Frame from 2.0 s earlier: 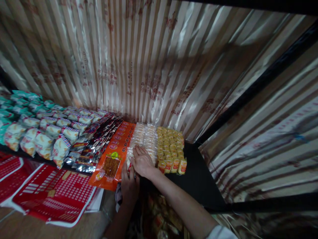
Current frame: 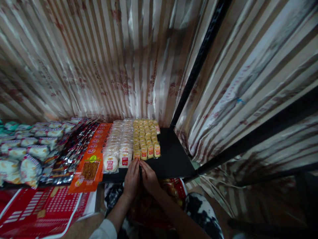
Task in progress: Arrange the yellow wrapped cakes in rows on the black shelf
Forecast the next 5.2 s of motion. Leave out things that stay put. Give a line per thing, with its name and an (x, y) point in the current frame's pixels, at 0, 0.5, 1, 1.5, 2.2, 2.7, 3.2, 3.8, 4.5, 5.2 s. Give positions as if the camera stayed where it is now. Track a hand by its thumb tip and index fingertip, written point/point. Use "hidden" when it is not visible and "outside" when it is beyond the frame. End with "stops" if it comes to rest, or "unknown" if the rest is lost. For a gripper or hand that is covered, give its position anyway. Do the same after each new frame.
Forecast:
left hand: (137, 171)/(139, 162) (137, 172)/(139, 162) (136, 171)/(139, 161) (143, 172)/(149, 163) (145, 166)/(147, 158) stops
right hand: (143, 169)/(138, 162) (142, 163)/(137, 155) (146, 166)/(140, 156) (156, 171)/(150, 164) (152, 163)/(145, 155) (140, 141)/(139, 139) (138, 137)/(138, 134) (134, 129)/(137, 126) (135, 127)/(138, 124) (148, 129)/(145, 124)

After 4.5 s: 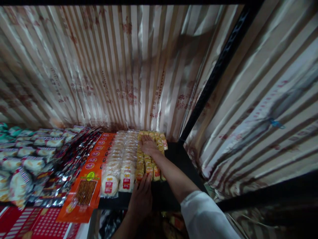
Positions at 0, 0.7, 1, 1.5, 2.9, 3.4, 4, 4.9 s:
left hand: (151, 192)/(152, 178) (150, 193)/(152, 178) (149, 194)/(152, 179) (155, 196)/(159, 183) (159, 192)/(160, 179) stops
right hand: (139, 140)/(142, 136) (154, 145)/(151, 138) (162, 187)/(155, 176) (159, 183)/(156, 171) (155, 150)/(153, 149) (155, 146)/(154, 145) (153, 144)/(152, 142) (151, 139)/(150, 141)

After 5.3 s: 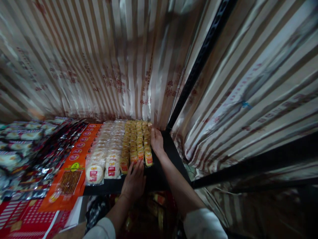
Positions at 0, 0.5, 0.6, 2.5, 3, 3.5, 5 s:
left hand: (144, 176)/(145, 165) (145, 177)/(145, 167) (144, 178)/(147, 169) (148, 178)/(152, 165) stops
right hand: (153, 130)/(150, 127) (150, 159)/(149, 152) (150, 160)/(149, 152) (152, 137)/(148, 136) unknown

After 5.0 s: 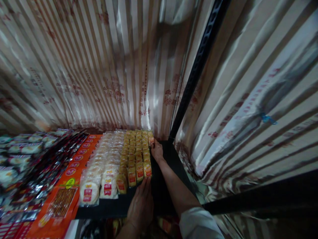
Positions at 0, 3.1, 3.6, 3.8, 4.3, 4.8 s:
bunch of yellow wrapped cakes: hidden hidden hidden hidden (141, 232) outside
right hand: (152, 144)/(152, 139) outside unknown

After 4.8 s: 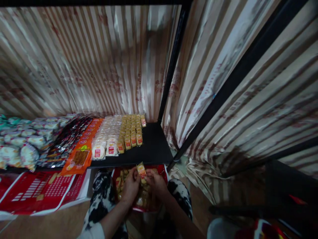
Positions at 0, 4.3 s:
bunch of yellow wrapped cakes: (142, 173) (128, 174)
left hand: (139, 174)/(138, 168) (129, 177)/(128, 173)
right hand: (145, 177)/(143, 173) (133, 178)/(131, 176)

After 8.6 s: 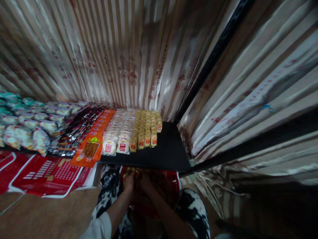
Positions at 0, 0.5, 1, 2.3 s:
bunch of yellow wrapped cakes: hidden hidden (137, 175) (162, 171)

